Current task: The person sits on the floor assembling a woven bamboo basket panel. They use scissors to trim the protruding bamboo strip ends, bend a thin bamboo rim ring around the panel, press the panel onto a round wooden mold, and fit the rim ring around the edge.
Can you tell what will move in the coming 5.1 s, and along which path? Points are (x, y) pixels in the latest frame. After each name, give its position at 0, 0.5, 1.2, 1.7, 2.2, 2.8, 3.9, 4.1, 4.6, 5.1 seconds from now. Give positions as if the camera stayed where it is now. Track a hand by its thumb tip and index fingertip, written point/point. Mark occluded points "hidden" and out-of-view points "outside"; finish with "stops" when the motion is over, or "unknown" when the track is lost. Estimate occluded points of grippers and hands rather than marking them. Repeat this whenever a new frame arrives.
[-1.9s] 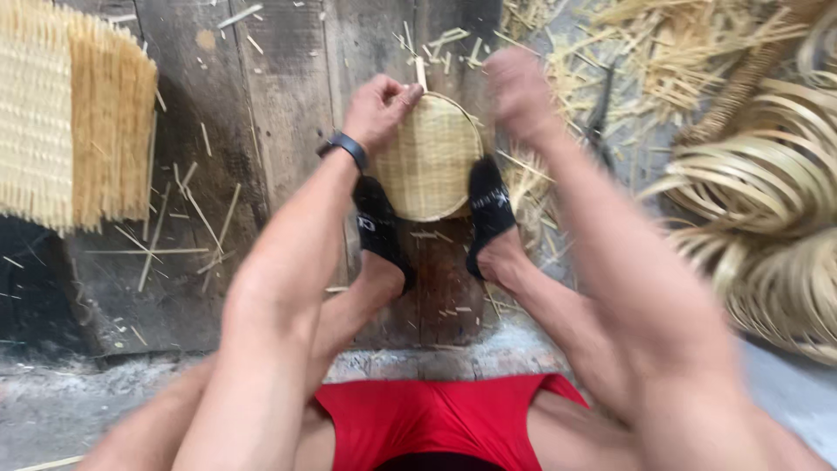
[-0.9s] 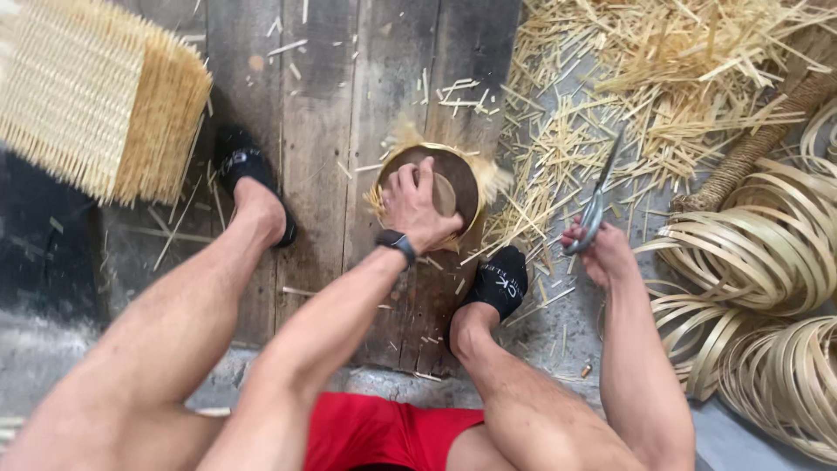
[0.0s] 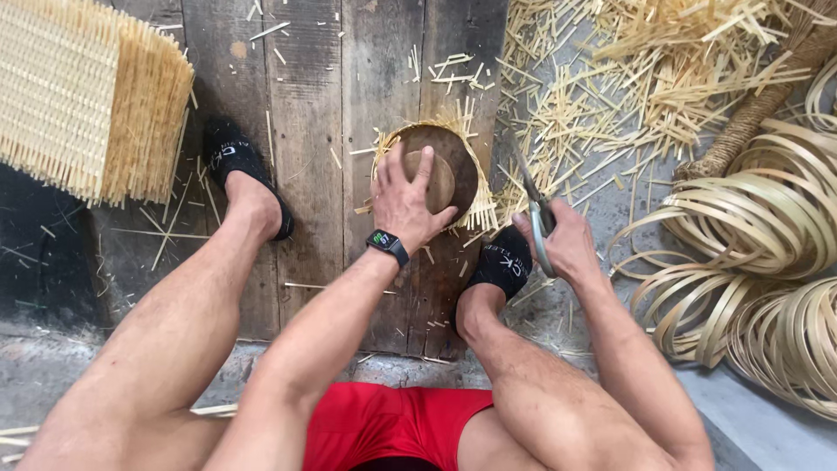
large metal scissors: (536, 207) (520, 180) (509, 178) (507, 179) (507, 176) (501, 179) (509, 176) (500, 171) (505, 177) (509, 178)
round wooden mold: (428, 175) (438, 184) (431, 193) stops
round woven bamboo basket: (429, 177) (440, 184) (433, 192) stops
left hand: (447, 214)/(426, 147) (456, 224)/(445, 159) (435, 234)/(452, 172) (447, 223)/(437, 165) (446, 228)/(442, 167) (460, 216)/(422, 153) (461, 217)/(426, 155) (456, 225)/(436, 155) (447, 233)/(449, 157) (447, 232)/(453, 163)
right hand: (512, 220)/(543, 222) (536, 198)/(556, 189) (536, 190)/(547, 191) (532, 200)/(546, 189) (535, 192)/(546, 189) (518, 202)/(540, 190) (541, 199)/(554, 191) (528, 194)/(544, 184) stops

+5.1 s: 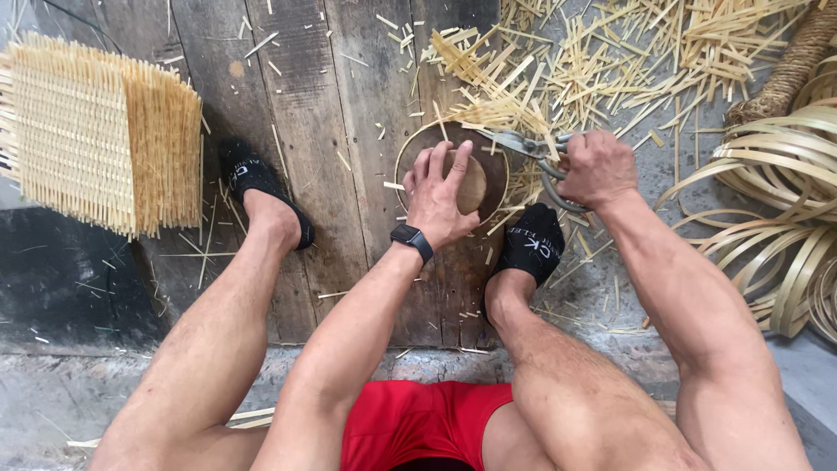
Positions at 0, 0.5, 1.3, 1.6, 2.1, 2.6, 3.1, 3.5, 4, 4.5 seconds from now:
large metal scissors: (534, 148) (535, 151) (525, 151) (591, 110) (603, 113) stops
round wooden mold: (452, 177) (451, 177) (453, 182) (454, 185) (463, 194) (463, 194) (461, 195) (457, 173) (478, 182) (494, 178)
round woven bamboo basket: (452, 177) (451, 177) (453, 182) (454, 185) (463, 192) (462, 193) (460, 194) (457, 173) (468, 164) (426, 140)
left hand: (471, 216)/(466, 142) (468, 224)/(475, 148) (450, 235)/(487, 176) (460, 231)/(482, 166) (473, 135)/(461, 133) (419, 134)/(413, 135) (417, 178)/(412, 176) (437, 212)/(443, 211) (445, 207)/(434, 170) (389, 145)/(393, 138)
right hand: (564, 162)/(577, 153) (560, 158)/(581, 155) (550, 169)/(575, 153) (584, 150)/(625, 141) (504, 175)/(509, 174) (514, 176)/(511, 182) (513, 181)/(512, 177) (503, 196)/(502, 198) (478, 188)/(501, 154) (527, 183)/(504, 166)

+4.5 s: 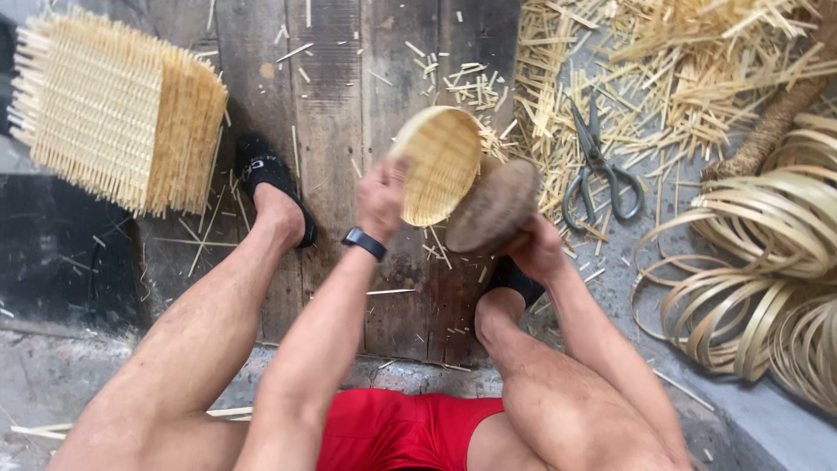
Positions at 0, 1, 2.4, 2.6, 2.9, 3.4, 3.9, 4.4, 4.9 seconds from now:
round wooden mold: (493, 207) (448, 170) (441, 173) hidden hidden hidden hidden hidden hidden
square woven bamboo panel: hidden (90, 98) (118, 69) (425, 153) (445, 179) (434, 185) (432, 192) stops
thin bamboo rim ring: hidden hidden hidden hidden hidden hidden outside outside (600, 335)
left hand: (402, 164)/(404, 159) (413, 155)/(406, 146) (147, 110)/(105, 71) (394, 222)/(418, 199) (405, 204)/(381, 172) (383, 189)/(378, 176) (296, 158)/(293, 150) (322, 156)/(314, 143) (555, 260)/(567, 235)
right hand: (523, 216)/(504, 197) (487, 193)/(476, 190) (508, 200)/(494, 200) (522, 182)/(502, 184) (491, 188)/(495, 180) (486, 196)/(496, 183) outside outside (687, 289)/(701, 269)

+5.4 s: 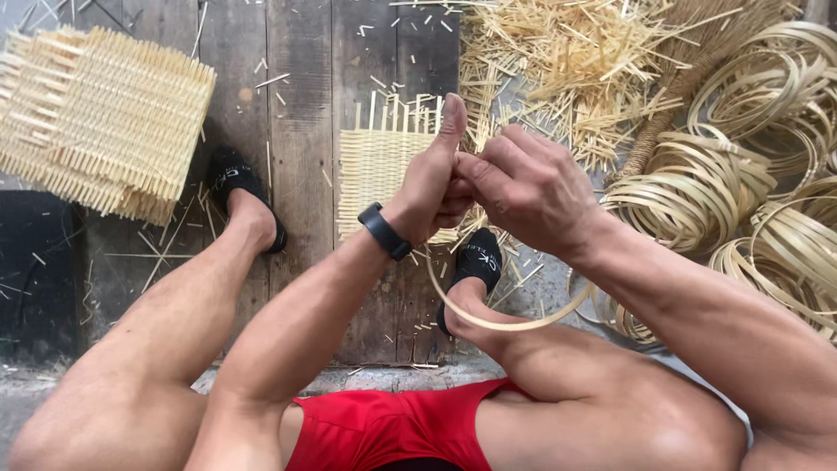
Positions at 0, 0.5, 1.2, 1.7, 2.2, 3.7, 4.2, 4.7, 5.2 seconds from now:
square woven bamboo panel: (390, 181) (390, 181) (390, 181) (390, 181) (390, 181) (390, 181) (390, 181) (390, 181) (410, 172)
thin bamboo rim ring: (507, 249) (419, 120) (405, 182) (392, 143) (378, 126) (400, 190) (402, 188) (403, 190) (409, 180)
left hand: (445, 104)/(442, 181) (324, 91)/(344, 110) (354, 114)/(341, 140) (300, 108)/(315, 139) (289, 105)/(300, 137) (352, 184)/(348, 176) (355, 183)/(350, 177) (357, 181)/(351, 176) (406, 142)/(405, 140)
right hand: (469, 179)/(467, 163) (518, 69)/(487, 99) (475, 125)/(480, 169) (483, 115)/(463, 147) (468, 138)/(444, 161) (447, 181)/(450, 178) (448, 179)/(454, 177) (449, 179)/(454, 177) (379, 228)/(370, 183)

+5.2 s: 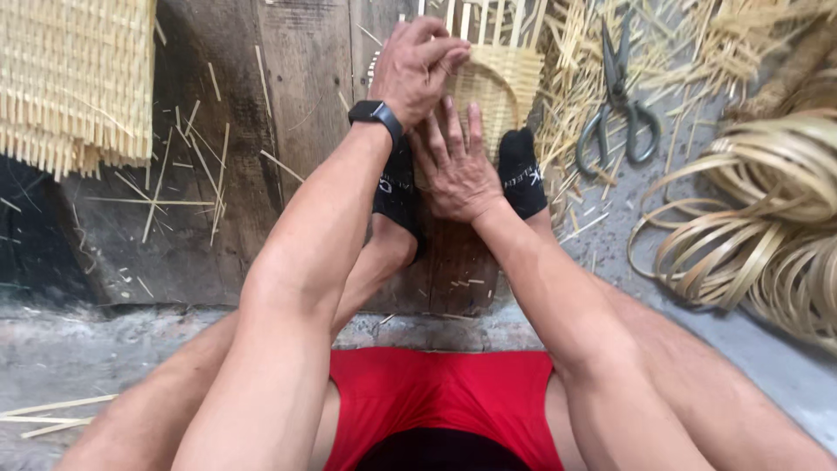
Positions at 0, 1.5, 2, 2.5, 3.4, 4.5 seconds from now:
large metal scissors: (617, 101) (622, 98) (612, 112) (588, 144) (551, 115) (547, 111)
round wooden mold: hidden (467, 131) (456, 116) (464, 126) (465, 139) (468, 135)
square woven bamboo panel: (468, 107) (477, 134) (463, 118) (468, 128) (467, 140) (470, 133)
thin bamboo rim ring: (464, 115) (470, 131) (457, 117) (465, 126) (465, 139) (468, 134)
left hand: (466, 56)/(463, 49) (467, 198)/(500, 171) (505, 127)/(482, 67) (497, 164)/(494, 96) (476, 185)/(497, 114) (469, 182)/(501, 116)
right hand: (418, 175)/(410, 120) (605, 146)/(629, 126) (594, 149)/(609, 135) (570, 165)/(608, 147) (577, 130)/(593, 120) (566, 123)/(587, 122)

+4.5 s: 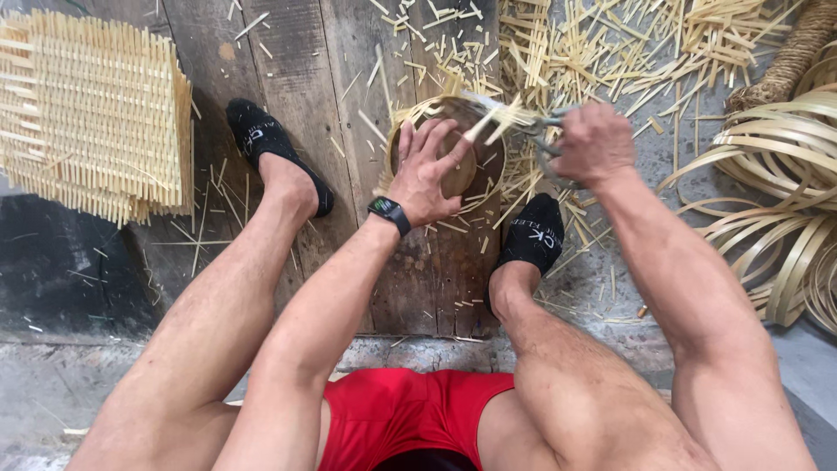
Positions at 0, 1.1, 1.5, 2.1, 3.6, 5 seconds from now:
large metal scissors: (534, 124) (519, 122) (526, 128) (532, 130) (515, 118) (539, 124)
round wooden mold: (447, 156) (451, 155) (450, 157) (449, 158) (451, 161) (446, 172)
square woven bamboo panel: (446, 153) (447, 153) (448, 154) (449, 156) (450, 160) (446, 172)
thin bamboo rim ring: (447, 154) (451, 154) (450, 156) (449, 157) (450, 160) (446, 172)
left hand: (457, 200)/(474, 133) (468, 188)/(448, 118) (458, 197)/(459, 125) (465, 193)/(453, 116) (477, 198)/(466, 124) (434, 218)/(482, 174)

